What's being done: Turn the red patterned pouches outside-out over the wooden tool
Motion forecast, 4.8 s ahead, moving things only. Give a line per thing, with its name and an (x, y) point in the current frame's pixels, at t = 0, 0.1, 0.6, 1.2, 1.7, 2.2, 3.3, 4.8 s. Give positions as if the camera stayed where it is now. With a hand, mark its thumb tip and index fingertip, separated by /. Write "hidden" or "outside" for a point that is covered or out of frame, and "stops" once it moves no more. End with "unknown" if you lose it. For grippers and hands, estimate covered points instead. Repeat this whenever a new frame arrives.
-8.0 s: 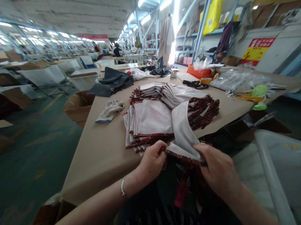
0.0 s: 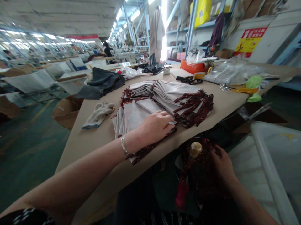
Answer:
red patterned pouch with white lining: (142, 114) (142, 114) (152, 115) (131, 131) hidden (215, 220) (205, 204) (206, 185)
left hand: (173, 125)/(172, 126) (177, 125)/(175, 123) (167, 121)/(173, 118) (170, 131)/(171, 132) (173, 160)/(172, 148) (189, 176)/(194, 180) (181, 179)/(186, 184) (195, 172)/(191, 178)
right hand: (211, 150)/(212, 146) (203, 135)/(199, 134) unknown

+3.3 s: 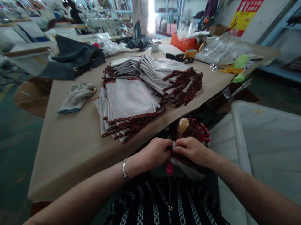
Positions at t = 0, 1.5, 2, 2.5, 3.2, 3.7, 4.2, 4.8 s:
red patterned pouch with white lining: (186, 162) (187, 149) (184, 128) (185, 128) (177, 127) hidden hidden hidden
left hand: (168, 151)/(173, 155) (180, 144)/(177, 150) (176, 125)/(176, 127) (178, 131)/(179, 125) (161, 131)/(158, 135) (152, 126)/(150, 122) (118, 122)/(123, 118) (117, 116)/(121, 116)
right hand: (173, 149)/(179, 155) (189, 138)/(179, 144) unknown

